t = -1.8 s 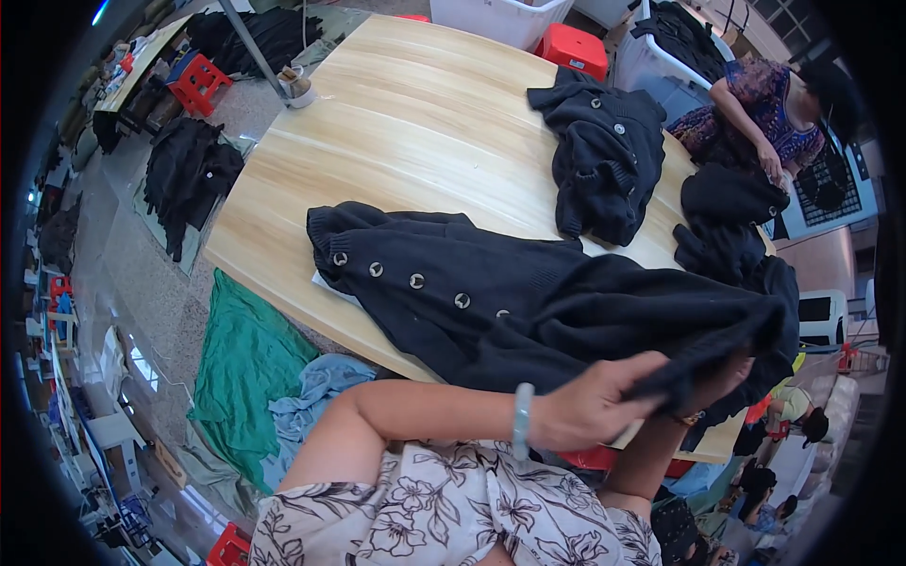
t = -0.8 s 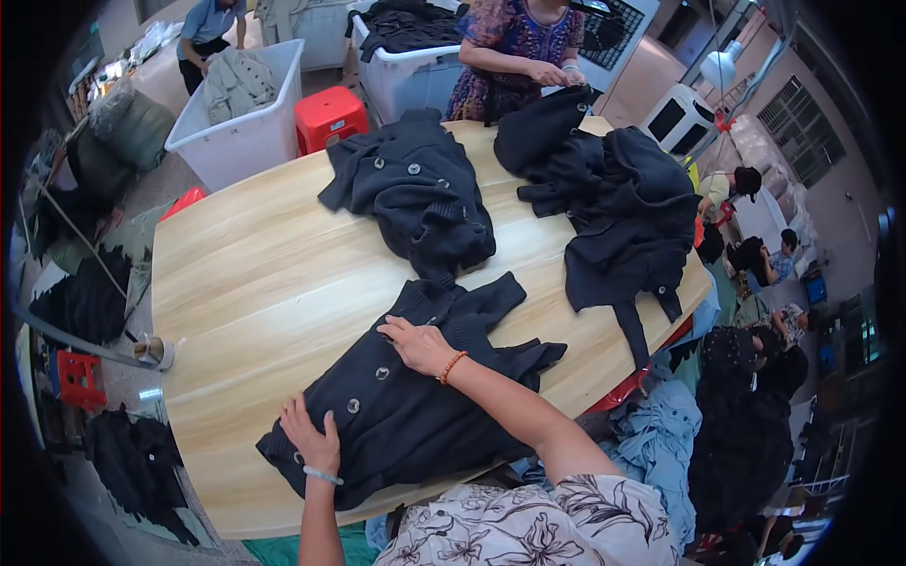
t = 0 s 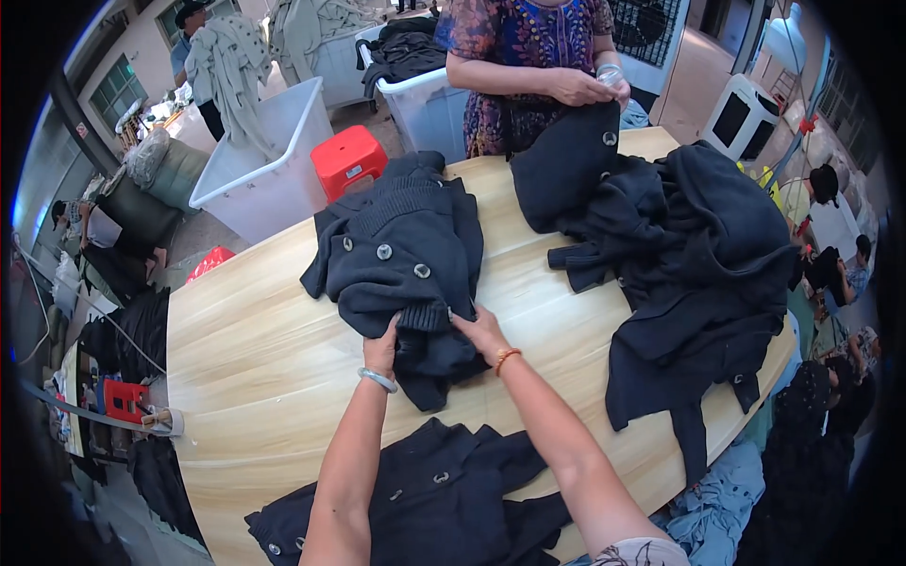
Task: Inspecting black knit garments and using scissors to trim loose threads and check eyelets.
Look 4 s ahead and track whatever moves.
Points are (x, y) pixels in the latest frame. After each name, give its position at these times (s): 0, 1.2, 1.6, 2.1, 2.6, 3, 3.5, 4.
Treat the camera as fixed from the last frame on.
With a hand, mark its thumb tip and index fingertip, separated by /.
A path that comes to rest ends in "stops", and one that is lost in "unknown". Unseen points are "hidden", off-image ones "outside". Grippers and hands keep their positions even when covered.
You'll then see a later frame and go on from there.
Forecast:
black buttoned knit cardigan: (403, 262) (350, 547) (382, 534) (398, 518) (388, 537) (422, 518) (447, 503) (447, 503)
small dark thread snips: hidden hidden outside (427, 545) (416, 495) (560, 552) (630, 497) hidden
left hand: (393, 315)/(389, 311) (248, 539)/(263, 498) (309, 549)/(278, 517) outside/(286, 550) outside/(264, 564) outside/(299, 551) outside/(406, 544) (424, 565)/(394, 542)
right hand: (452, 313)/(466, 305) outside (420, 559)/(414, 547) (309, 439)/(328, 411) (402, 495)/(395, 468) (562, 555)/(564, 544) (631, 503)/(633, 495) (649, 466)/(656, 457)

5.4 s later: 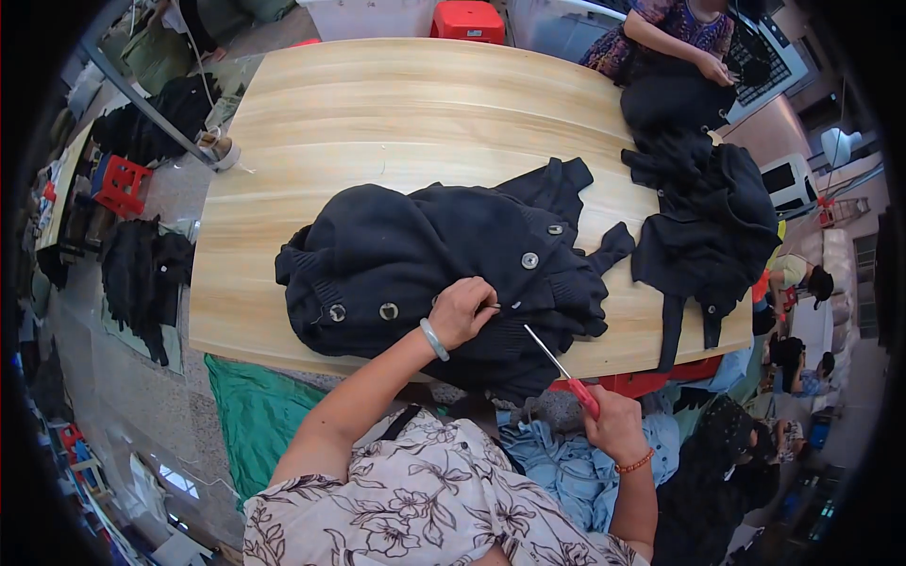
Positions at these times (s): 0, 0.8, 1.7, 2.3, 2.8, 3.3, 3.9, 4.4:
black buttoned knit cardigan: (432, 262) (426, 264) (437, 265) (427, 264) (425, 263) (438, 262) (453, 256) (464, 262)
red air blow gun with metal nozzle: (580, 392) (479, 374) (421, 379) (403, 372) (479, 380) (501, 369) (558, 357) (598, 340)
left hand: (491, 306)/(487, 298) (387, 316)/(383, 310) (340, 319)/(336, 306) (319, 322)/(315, 309) (364, 325)/(366, 310) (411, 325)/(410, 303) (461, 307)/(464, 291) (514, 278)/(521, 256)
right hand: (587, 410)/(588, 391) (496, 393)/(498, 373) (439, 396)/(440, 378) (420, 392)/(425, 375) (489, 399)/(485, 373) (504, 388)/(500, 366) (554, 373)/(554, 359) (583, 357)/(584, 337)

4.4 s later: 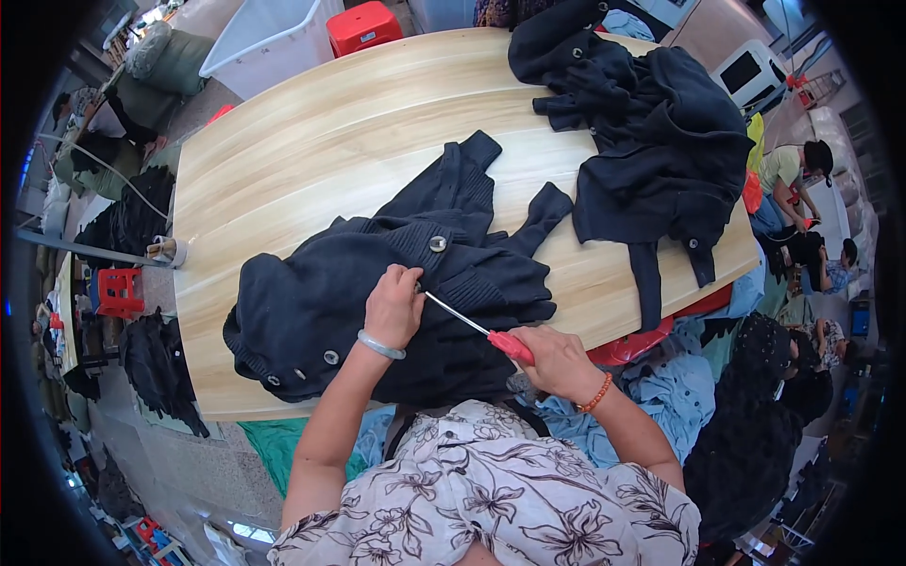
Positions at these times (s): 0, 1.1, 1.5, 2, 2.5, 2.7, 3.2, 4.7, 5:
black buttoned knit cardigan: (361, 297) (373, 286) (345, 303) (284, 288) (292, 252) (285, 214) (296, 231) (334, 202) (330, 190)
red air blow gun with metal nozzle: (508, 345) (534, 303) (431, 260) (419, 117) (384, 95) outside (370, 205) (417, 118) (417, 171)
left hand: (419, 294)/(417, 272) (428, 291)/(424, 258) (288, 385)/(274, 355) (190, 281)/(185, 254) (192, 225)/(191, 204) (170, 175)/(166, 155) (264, 299)/(261, 271) (290, 238)/(287, 232) (312, 205)/(303, 189)
right hand: (514, 359)/(510, 337) (528, 315)/(536, 308) (452, 281)/(444, 260) (425, 144)/(417, 131) (388, 116)/(392, 106) (352, 12)/(356, 4) (359, 251)/(376, 212) (413, 151)/(427, 142) (414, 191)/(432, 179)

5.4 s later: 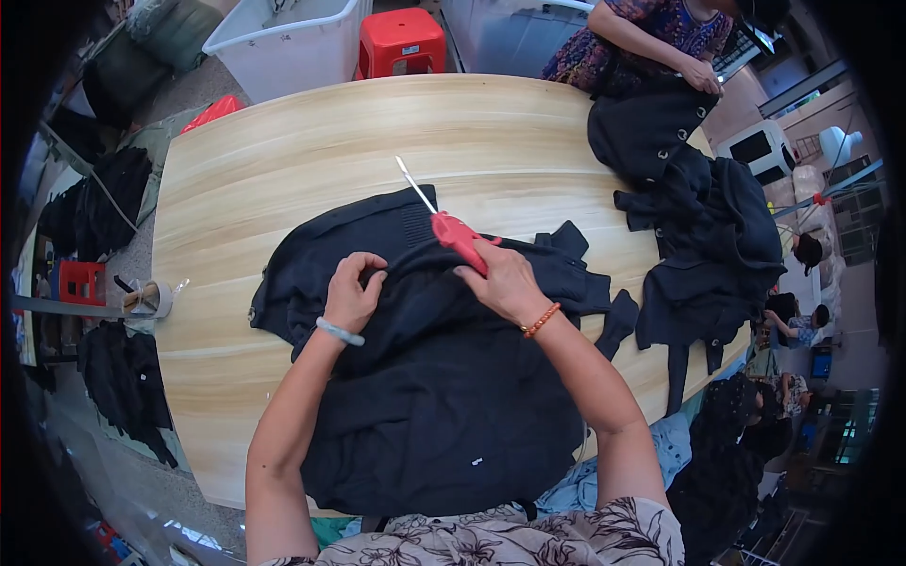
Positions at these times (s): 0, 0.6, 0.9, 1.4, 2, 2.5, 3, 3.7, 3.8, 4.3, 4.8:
black buttoned knit cardigan: (389, 262) (370, 304) (376, 284) (368, 274) (359, 278) (355, 286) (346, 273) (262, 201) (261, 201) (253, 247) (253, 247)
black buttoned knit cardigan: (439, 432) (439, 432) (439, 432) (439, 432) (439, 432) (439, 432) (439, 432) (439, 432) (439, 432) (420, 433) (465, 455)
red air blow gun with metal nozzle: (457, 241) (523, 246) (466, 172) (516, 226) (441, 266) (510, 235) (512, 304) (526, 330) (550, 346) (542, 390) (538, 390)
left hand: (380, 278)/(379, 267) (225, 396)/(214, 380) (245, 323)/(240, 312) (442, 238)/(434, 207) (456, 240)/(449, 209) (461, 238)/(454, 208) (371, 339)/(356, 285) (262, 239)/(240, 222) (256, 250)/(235, 226) (320, 444)/(288, 411) (400, 510)/(414, 511)
right hand: (458, 272)/(472, 255) (528, 280)/(523, 263) (479, 191)/(489, 185) (522, 241)/(524, 223) (455, 280)/(449, 257) (512, 253)/(511, 233) (515, 311)/(532, 310) (524, 345)/(541, 347) (542, 365)/(556, 361) (527, 426)/(545, 394) (521, 424)/(528, 404)

